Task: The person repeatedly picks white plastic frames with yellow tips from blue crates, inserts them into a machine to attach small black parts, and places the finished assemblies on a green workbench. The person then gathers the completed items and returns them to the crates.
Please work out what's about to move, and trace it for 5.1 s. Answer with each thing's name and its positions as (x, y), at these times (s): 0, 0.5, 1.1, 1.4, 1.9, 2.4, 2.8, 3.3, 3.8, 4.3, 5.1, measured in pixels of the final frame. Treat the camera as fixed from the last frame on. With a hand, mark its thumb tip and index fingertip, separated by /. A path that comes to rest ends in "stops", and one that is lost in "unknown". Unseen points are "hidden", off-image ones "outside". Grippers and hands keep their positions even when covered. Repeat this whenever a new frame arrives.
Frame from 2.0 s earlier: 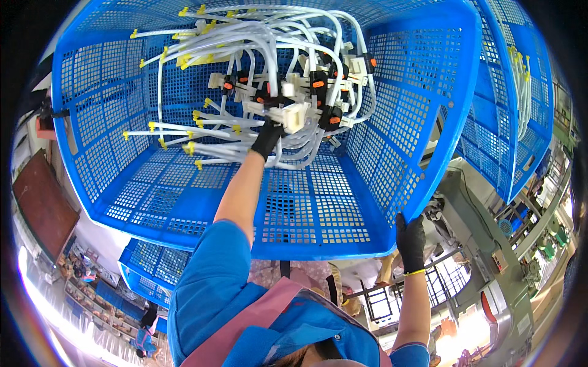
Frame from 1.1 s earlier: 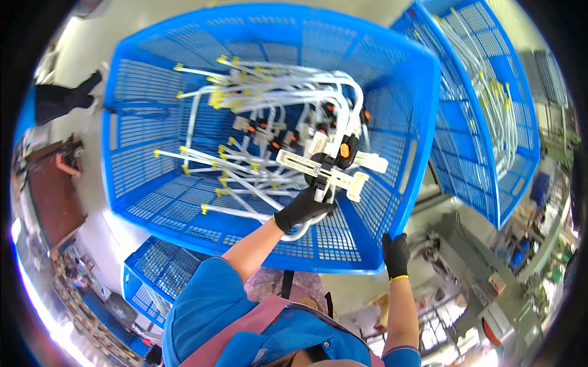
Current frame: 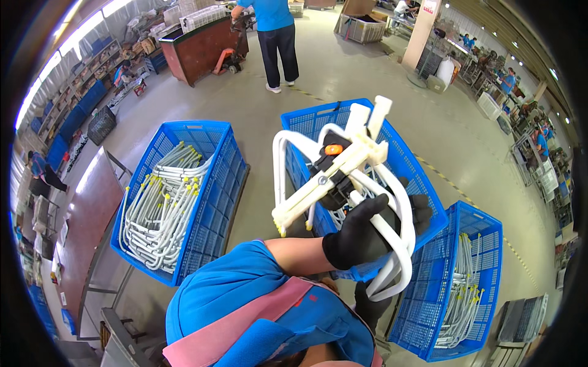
bundle of white U-shaped frames with yellow tips: (349, 183) (271, 258) (261, 323) (267, 338) outside outside outside outside (327, 363) (342, 353) outside
left hand: (382, 200)/(411, 184) (273, 280)/(281, 274) (243, 305)/(258, 308) (254, 328)/(270, 330) (263, 358)/outside (298, 359)/outside (322, 354)/outside outside outside (338, 366)/outside (312, 348)/(348, 364)
right hand: (359, 283)/(374, 281) (291, 305)/(306, 288) (257, 326)/(262, 316) outside outside outside outside outside outside outside outside

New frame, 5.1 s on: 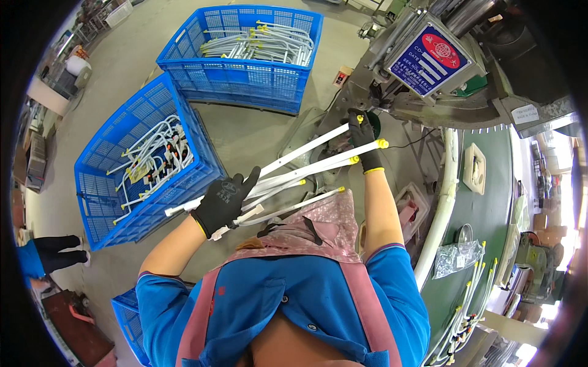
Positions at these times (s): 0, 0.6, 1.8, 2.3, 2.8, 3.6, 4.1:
bundle of white U-shaped frames with yellow tips: (276, 182) (274, 172) (273, 167) (271, 168) (271, 172) (272, 185) (275, 183)
left hand: (242, 211)/(256, 169) (234, 191)/(253, 164) (226, 186)/(243, 161) (225, 183)/(242, 160) (232, 189)/(242, 162) (232, 210)/(234, 189) (234, 214)/(234, 196)
right hand: (350, 116)/(349, 110) (370, 143)/(370, 134) (361, 115)/(362, 117) (358, 116)/(365, 115) (352, 109)/(358, 100) (347, 101)/(355, 94) (344, 106)/(350, 95)

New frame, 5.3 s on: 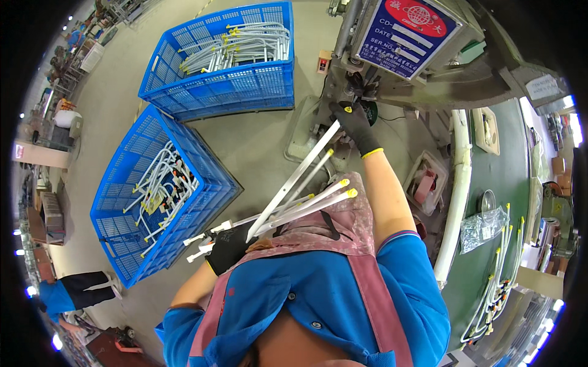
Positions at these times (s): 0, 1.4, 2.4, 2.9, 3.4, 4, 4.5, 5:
bundle of white U-shaped frames with yellow tips: (280, 204) (261, 180) (276, 173) (276, 173) (263, 157) (199, 227) (236, 283) (249, 210)
left hand: (258, 243)/(257, 226) (233, 210)/(229, 194) (250, 196)/(246, 179) (254, 199)/(249, 184) (243, 191)/(236, 173) (188, 275)/(163, 241) (151, 350)/(135, 327) (297, 251)/(243, 229)
right hand: (330, 105)/(332, 111) (338, 127)/(341, 115) (343, 110)/(347, 100) (348, 139)/(350, 134) (343, 169)/(342, 167) (289, 174)/(283, 169) (305, 182)/(282, 189) (246, 225)/(245, 226)

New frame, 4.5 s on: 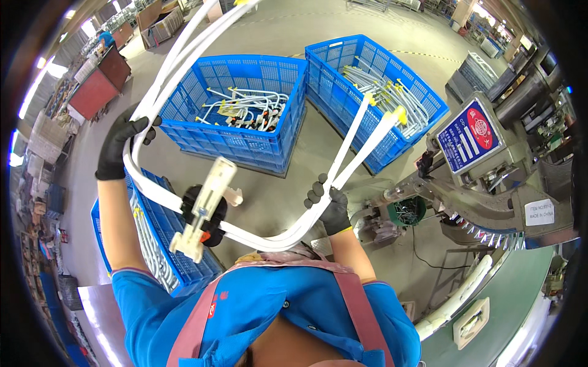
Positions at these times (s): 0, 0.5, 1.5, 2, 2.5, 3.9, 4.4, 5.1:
bundle of white U-shaped frames with yellow tips: (234, 174) (291, 164) (281, 205) (323, 196) (329, 193) (328, 200) (329, 176) (320, 180)
left hand: (142, 123)/(153, 109) (280, 219)/(274, 168) (231, 203)/(251, 189) (275, 184)/(296, 177) (287, 179)/(309, 174) (293, 190)/(314, 186) (294, 170)/(316, 156) (289, 179)/(304, 165)
right hand: (337, 191)/(322, 178) (278, 169)/(276, 170) (371, 194)/(372, 187) (404, 205)/(407, 197) (407, 191)/(412, 189) (403, 237)/(403, 238) (419, 198)/(424, 198) (411, 187)/(414, 189)

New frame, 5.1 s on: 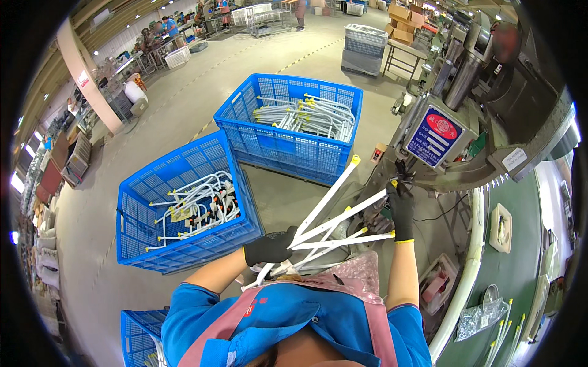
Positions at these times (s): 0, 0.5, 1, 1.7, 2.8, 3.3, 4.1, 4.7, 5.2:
bundle of white U-shaped frames with yellow tips: (317, 234) (318, 237) (316, 243) (314, 248) (306, 232) (303, 224) (295, 226) (306, 231) (306, 241)
left hand: (291, 251)/(294, 231) (287, 251)/(291, 228) (284, 260)/(293, 241) (281, 271)/(284, 257) (278, 254)/(280, 240) (276, 241)/(276, 226) (271, 235)/(272, 219) (297, 245)/(294, 230) (302, 248)/(302, 231)
right hand: (390, 187)/(392, 184) (386, 187)/(390, 182) (387, 186)/(389, 184) (374, 187)/(374, 190) (385, 215)/(388, 212) (389, 187)/(393, 182) (401, 180)/(402, 177) (387, 221)/(384, 220) (370, 232)/(367, 231)

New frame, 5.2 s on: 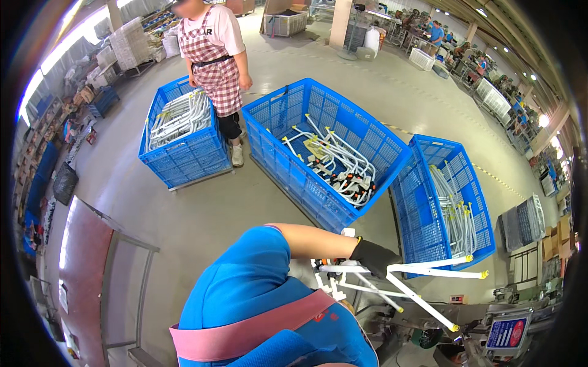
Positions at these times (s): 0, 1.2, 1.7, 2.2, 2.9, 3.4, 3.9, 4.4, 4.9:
bundle of white U-shaped frames with yellow tips: (386, 278) (263, 319) (239, 293) (202, 273) (192, 272) (194, 273) (179, 236) (137, 208) (151, 201)
left hand: (380, 278)/(392, 269) (278, 329)/(289, 322) (236, 289)/(238, 280) (197, 290)/(197, 277) (191, 293)/(191, 287) (189, 292)/(188, 285) (197, 296)/(196, 288) (181, 244)/(182, 235) (153, 237)/(167, 224)
right hand: (399, 326)/(396, 323) (284, 338)/(276, 326) (252, 310)/(253, 303) (214, 290)/(224, 283) (208, 286)/(213, 278) (214, 288)/(219, 279) (202, 256)/(202, 245) (165, 278)/(172, 241) (158, 292)/(156, 253)

